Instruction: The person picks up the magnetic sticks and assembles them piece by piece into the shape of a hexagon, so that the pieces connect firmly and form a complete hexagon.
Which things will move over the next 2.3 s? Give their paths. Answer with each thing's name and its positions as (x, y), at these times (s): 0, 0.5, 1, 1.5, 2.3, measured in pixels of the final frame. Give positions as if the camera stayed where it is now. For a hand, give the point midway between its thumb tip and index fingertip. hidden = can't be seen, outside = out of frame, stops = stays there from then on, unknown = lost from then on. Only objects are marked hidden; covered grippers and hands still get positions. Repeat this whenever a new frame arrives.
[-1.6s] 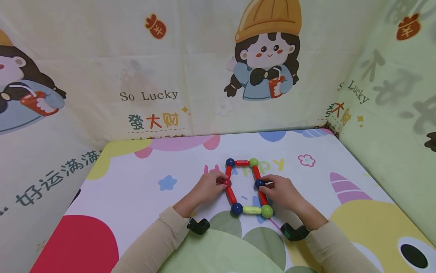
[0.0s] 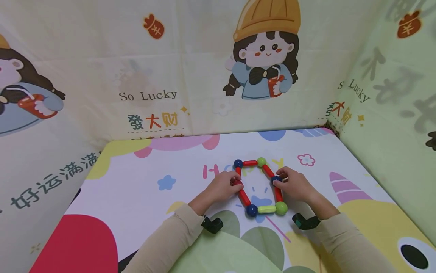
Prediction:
right hand: (276, 181) (280, 179) (284, 178) (284, 178) (292, 181)

